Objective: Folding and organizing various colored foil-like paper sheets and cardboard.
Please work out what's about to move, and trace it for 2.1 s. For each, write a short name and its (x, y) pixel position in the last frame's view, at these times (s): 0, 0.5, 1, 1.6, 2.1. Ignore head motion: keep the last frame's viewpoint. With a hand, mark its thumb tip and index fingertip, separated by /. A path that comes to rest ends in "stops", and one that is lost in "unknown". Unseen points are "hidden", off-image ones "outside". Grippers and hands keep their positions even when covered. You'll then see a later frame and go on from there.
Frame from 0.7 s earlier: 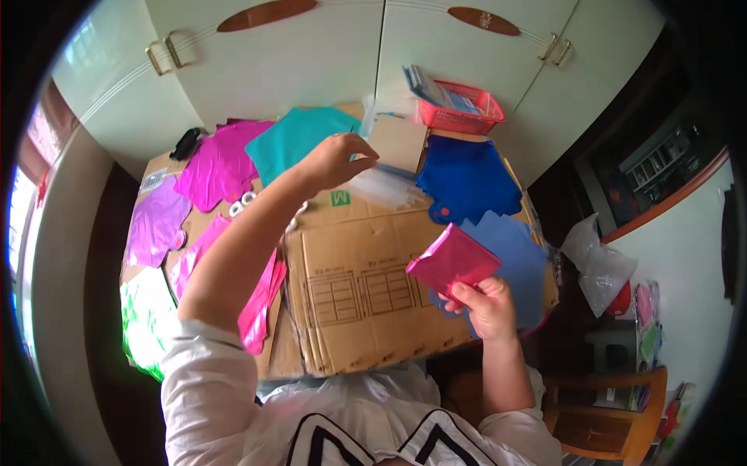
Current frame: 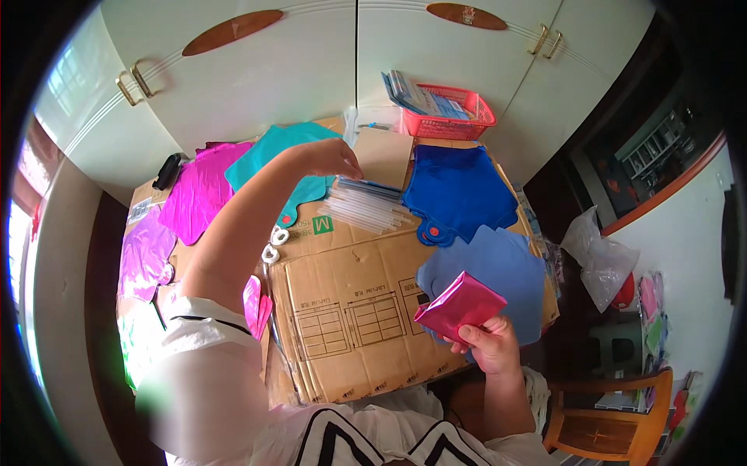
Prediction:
folded shiny pink foil sheet: (460, 308) (460, 308) (486, 304) (391, 360) (428, 419)
tan rectangular cardboard card: (382, 157) (384, 154) (399, 121) (351, 384) (345, 365)
left hand: (358, 177)/(356, 175) (361, 175)/(360, 173) (363, 137)/(364, 128) (331, 431)/(318, 420) (338, 402)/(333, 395)
right hand: (461, 328)/(457, 324) (462, 328)/(458, 325) (482, 327)/(478, 319) (399, 381)/(396, 380) (429, 433)/(425, 418)

